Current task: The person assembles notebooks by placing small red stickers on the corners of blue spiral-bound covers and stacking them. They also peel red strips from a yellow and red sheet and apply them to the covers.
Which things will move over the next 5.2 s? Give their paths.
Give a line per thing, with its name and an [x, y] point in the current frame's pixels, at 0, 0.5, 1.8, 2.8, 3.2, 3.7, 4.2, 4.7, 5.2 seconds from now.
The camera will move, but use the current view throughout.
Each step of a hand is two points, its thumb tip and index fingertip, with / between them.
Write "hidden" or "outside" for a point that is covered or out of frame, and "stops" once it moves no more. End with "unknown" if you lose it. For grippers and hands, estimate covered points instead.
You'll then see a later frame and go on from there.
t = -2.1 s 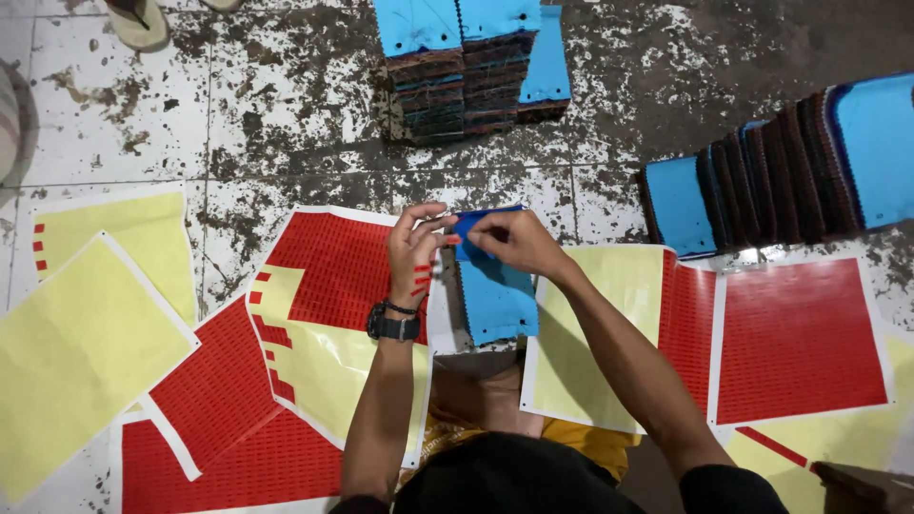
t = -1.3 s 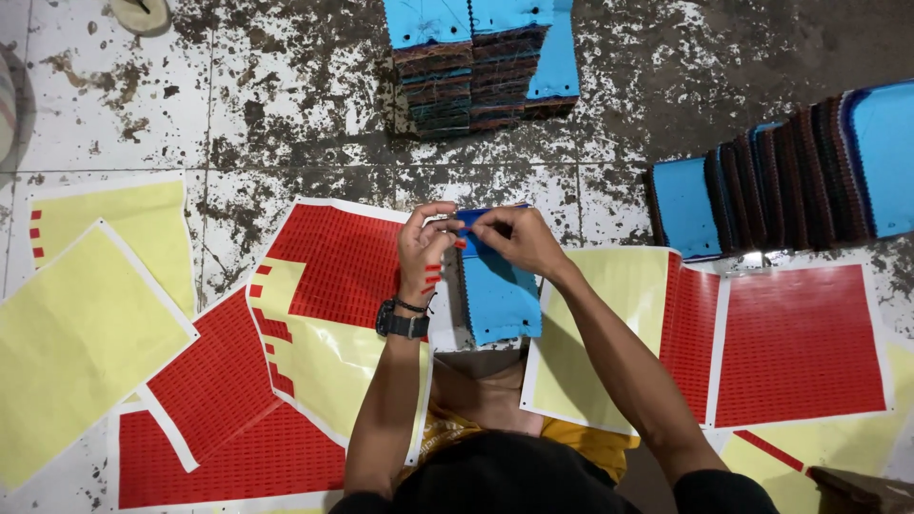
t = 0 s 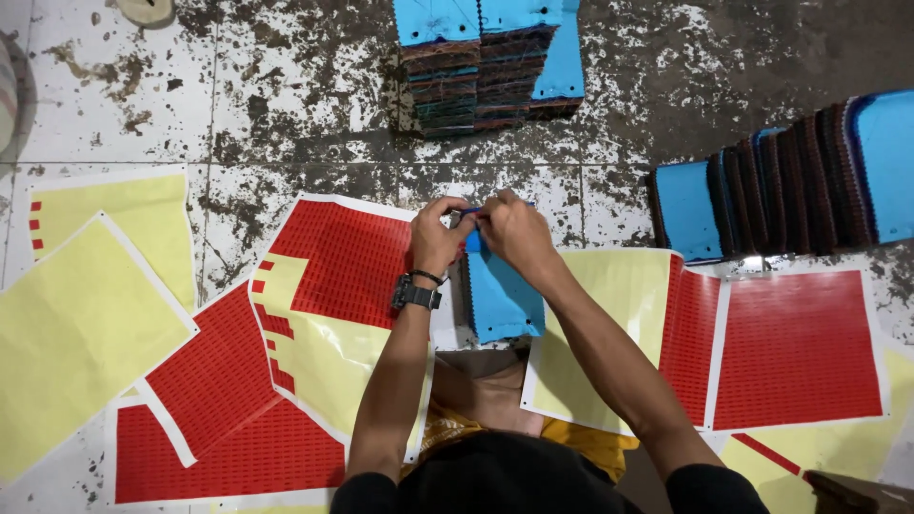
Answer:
small red sticker: [441, 252] [434, 246] [476, 220] hidden hidden hidden hidden hidden hidden
small red sticker: hidden hidden hidden [435, 245] [459, 242] [478, 225] [481, 216] [473, 215] hidden
small red sticker: [438, 263] [433, 259] [449, 264] [435, 258] [457, 254] hidden hidden hidden [442, 258]
small red sticker: hidden [430, 271] [442, 273] [431, 268] [451, 265] hidden hidden hidden [439, 269]
left hand: [472, 218]/[470, 207] [440, 212]/[441, 197] [456, 230]/[458, 207] [448, 209]/[447, 200] [466, 202]/[466, 199] [443, 199]/[439, 194] [456, 231]/[471, 218] [442, 228]/[456, 215] [438, 222]/[450, 208]
right hand: [481, 226]/[483, 219] [489, 218]/[497, 227] [488, 225]/[486, 226] [487, 216]/[498, 226] [478, 237]/[473, 234] [488, 233]/[485, 232] [485, 222]/[486, 224] [489, 209]/[498, 217] [489, 214]/[497, 220]

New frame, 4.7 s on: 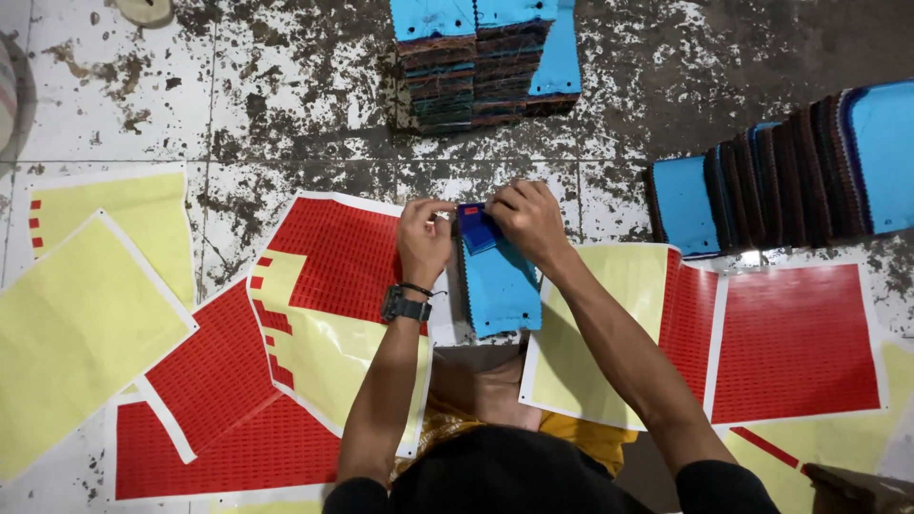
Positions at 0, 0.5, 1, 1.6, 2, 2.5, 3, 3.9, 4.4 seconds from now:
small red sticker: hidden [439, 253] [468, 242] [472, 213] [474, 210] [468, 213] hidden hidden hidden
small red sticker: hidden [436, 264] [459, 255] hidden hidden hidden hidden [471, 211] [474, 210]
left hand: [439, 223]/[453, 210] [435, 217]/[446, 203] [465, 195]/[472, 189] [438, 221]/[448, 211] [445, 225]/[464, 216] [439, 228]/[454, 220] [449, 189]/[461, 179] [434, 225]/[448, 217] [449, 223]/[469, 218]
right hand: [486, 204]/[495, 212] [486, 209]/[493, 215] [477, 239]/[473, 240] [484, 214]/[478, 216] [478, 219]/[476, 219] [481, 205]/[490, 212] [484, 251]/[483, 239] [480, 216]/[480, 217] [490, 213]/[488, 196]

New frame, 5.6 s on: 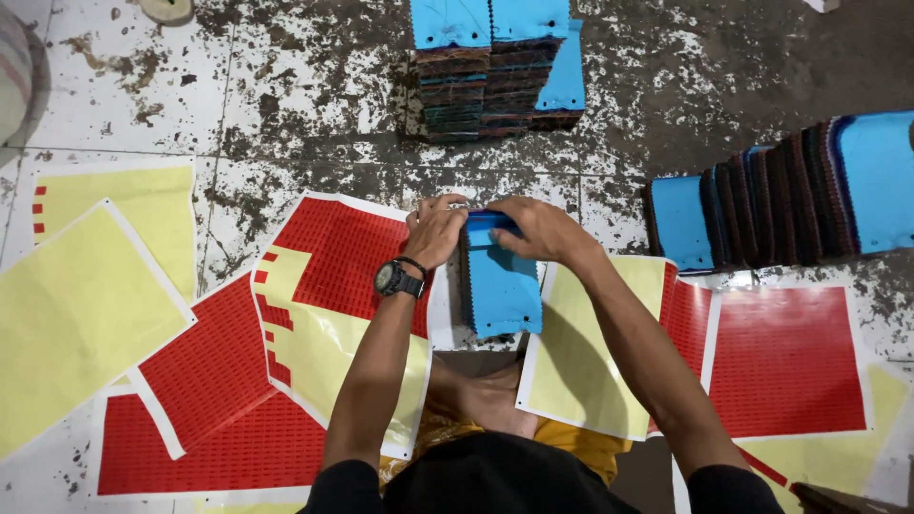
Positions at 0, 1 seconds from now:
left hand: [463, 216]/[472, 225] [474, 241]/[481, 229]
right hand: [496, 236]/[489, 210] [492, 354]/[498, 325]

